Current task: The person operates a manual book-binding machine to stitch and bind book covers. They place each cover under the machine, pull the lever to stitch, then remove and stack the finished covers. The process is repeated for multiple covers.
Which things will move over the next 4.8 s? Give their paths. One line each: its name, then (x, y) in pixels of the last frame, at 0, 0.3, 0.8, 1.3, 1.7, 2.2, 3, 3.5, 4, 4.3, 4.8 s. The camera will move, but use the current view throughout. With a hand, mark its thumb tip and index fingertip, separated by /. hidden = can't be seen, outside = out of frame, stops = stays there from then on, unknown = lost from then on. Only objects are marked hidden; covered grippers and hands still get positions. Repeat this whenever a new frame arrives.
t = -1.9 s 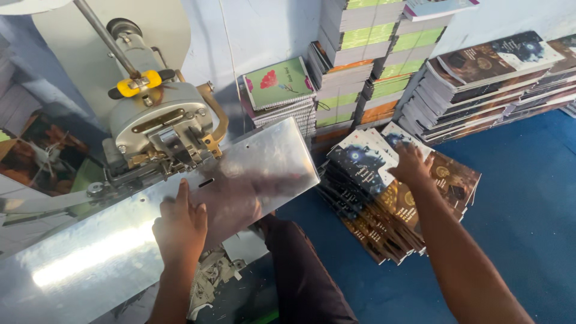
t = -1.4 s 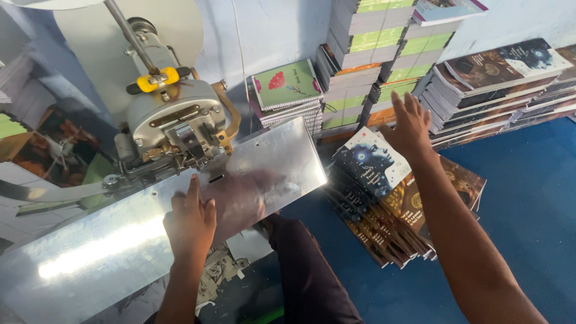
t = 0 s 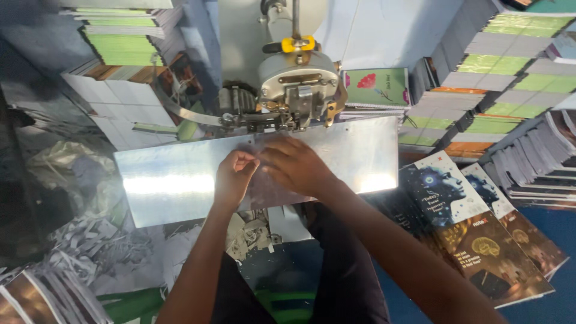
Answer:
long blue-and-brown printed booklet: (23, 304) (23, 304) (23, 304) (23, 304) (23, 304) outside outside outside outside outside outside
left hand: (257, 162)/(251, 161) (222, 170)/(218, 163) (177, 190)/(168, 181) (87, 256)/(75, 247) (64, 314)/(39, 300) outside/(27, 323) outside (71, 318)/(69, 312) (103, 306)/(100, 294) (76, 305)/(75, 298) (54, 297)/(31, 281)
right hand: (269, 171)/(264, 154) (238, 174)/(226, 159) (213, 174)/(202, 147) (207, 172)/(192, 143) (207, 172)/(193, 143) (206, 173)/(193, 144) (204, 174)/(192, 146) (149, 221)/(132, 199) (105, 281)/(113, 283) (119, 285)/(115, 278) (124, 282)/(121, 269)

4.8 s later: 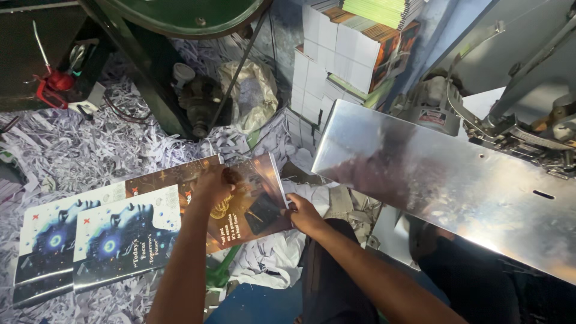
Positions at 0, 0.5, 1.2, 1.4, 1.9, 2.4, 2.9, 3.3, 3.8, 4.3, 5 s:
long blue-and-brown printed booklet: (180, 225) (184, 224) (208, 227) (229, 217) (288, 185) (339, 172) (340, 190) (321, 174) (299, 118) (328, 119) (377, 149)
left hand: (233, 189)/(224, 167) (230, 187)/(219, 172) (248, 187)/(237, 171) (228, 167)/(211, 139) (129, 153)/(158, 167) (171, 153)/(168, 135) (167, 121)/(165, 105) (152, 92)/(149, 76) (117, 5)/outside (204, 39)/(203, 27) (260, 77)/(259, 66)
right hand: (282, 212)/(282, 199) (282, 214)/(280, 192) (311, 227)/(307, 230) (338, 227)/(333, 233) (409, 229)/(400, 234) (456, 223)/(444, 231) (511, 208)/(501, 244) (486, 234)/(466, 234) (435, 201)/(426, 205) (457, 169)/(446, 170) (497, 175)/(503, 185)

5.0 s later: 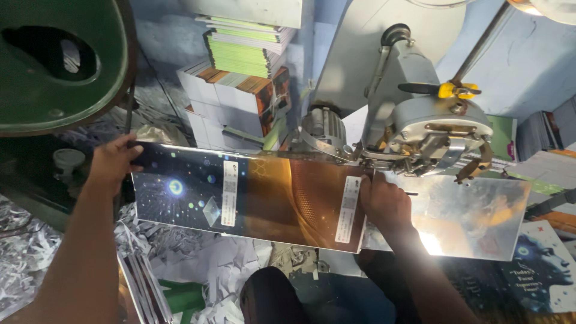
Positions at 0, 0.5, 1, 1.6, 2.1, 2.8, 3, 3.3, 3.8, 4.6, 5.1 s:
long blue-and-brown printed booklet: (249, 198) (273, 200) (294, 202) (304, 204) (309, 205) (317, 206) (327, 206) (338, 207) (352, 209) (374, 211) (388, 212)
left hand: (140, 149)/(137, 138) (171, 155)/(169, 138) (191, 158)/(193, 148) (202, 161)/(204, 151) (206, 161)/(208, 151) (215, 164)/(214, 154) (224, 164)/(220, 152) (234, 164)/(231, 150) (245, 167)/(242, 153) (270, 169)/(266, 155) (284, 171)/(279, 157)
right hand: (365, 179)/(375, 185) (396, 181)/(399, 184) (416, 181)/(423, 186) (424, 191)/(430, 170) (427, 193)/(431, 169) (437, 196)/(440, 171) (448, 195)/(452, 175) (460, 194)/(463, 173) (477, 198)/(477, 173) (498, 197)/(501, 176) (512, 197)/(515, 178)

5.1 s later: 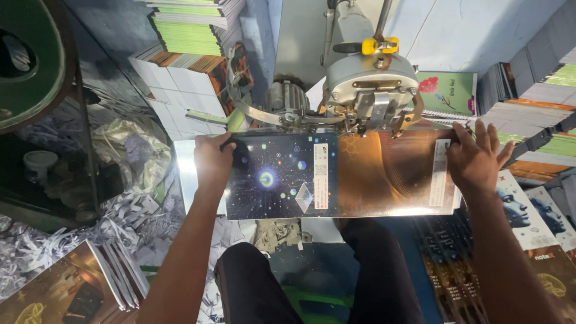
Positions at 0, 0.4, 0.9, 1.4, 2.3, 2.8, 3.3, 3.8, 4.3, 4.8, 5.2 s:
long blue-and-brown printed booklet: (337, 174) (340, 175) (363, 173) (379, 173) (402, 171) (419, 171) (425, 167) (445, 165) (457, 165) (462, 162) (462, 165)
left hand: (233, 146)/(227, 133) (233, 158)/(227, 149) (253, 163)/(253, 150) (268, 164)/(269, 149) (290, 164)/(294, 149) (305, 163)/(311, 148) (310, 160)/(317, 147) (329, 159)/(333, 144) (343, 158)/(347, 144) (345, 160)/(347, 143) (346, 165)/(351, 144)
right hand: (452, 145)/(456, 126) (442, 144)/(453, 126) (373, 148)/(381, 126) (388, 148)/(400, 134) (368, 150)/(378, 128) (383, 149)/(392, 128) (375, 146)/(381, 127) (373, 148)/(379, 125) (387, 149)/(397, 130) (390, 149)/(399, 126) (456, 155)/(433, 120)

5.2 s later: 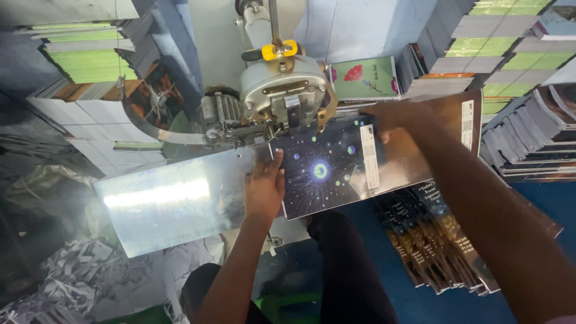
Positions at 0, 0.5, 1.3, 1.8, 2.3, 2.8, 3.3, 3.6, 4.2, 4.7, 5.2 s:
long blue-and-brown printed booklet: (383, 153) (401, 152) (510, 178) outside (474, 207) (457, 197) stops
left hand: (281, 173)/(281, 151) (282, 175)/(283, 153) (284, 178)/(281, 154) (288, 178)/(284, 154) (287, 180)/(283, 154) (288, 182)/(283, 154) (274, 174)/(271, 169) (250, 172)/(256, 168) (175, 214)/(175, 206) (81, 320)/(59, 301) outside
right hand: (383, 141)/(358, 112) (403, 134)/(393, 114) (528, 180)/(532, 171) outside (466, 198)/(488, 177) (465, 138)/(493, 113) (369, 133)/(375, 115) (306, 165)/(302, 154) (237, 194)/(228, 169) (233, 197)/(223, 172) (230, 193)/(222, 168)

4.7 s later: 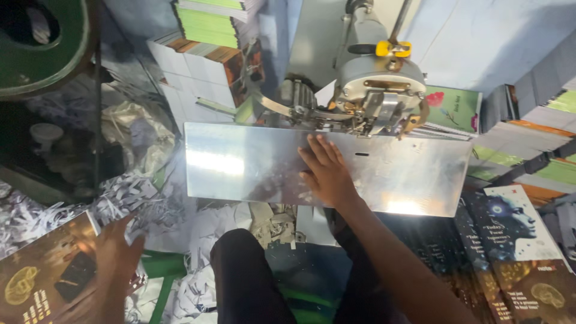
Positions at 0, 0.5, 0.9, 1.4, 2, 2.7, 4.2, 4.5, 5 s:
long blue-and-brown printed booklet: (38, 274) (38, 274) outside outside outside outside outside outside outside
left hand: (143, 237)/(132, 214) (126, 289)/(93, 264) (104, 291)/(95, 262) (127, 279)/(103, 264) (116, 281)/(109, 271) (160, 260)/(154, 245) (114, 237)/(104, 229) (113, 234)/(105, 223) outside
right hand: (302, 174)/(301, 149) (300, 170)/(301, 145) (300, 170)/(301, 145) (302, 168)/(303, 144) (284, 158)/(290, 138) (169, 228)/(167, 233) (181, 245)/(182, 245) (178, 242)/(176, 238) (216, 224)/(210, 223)

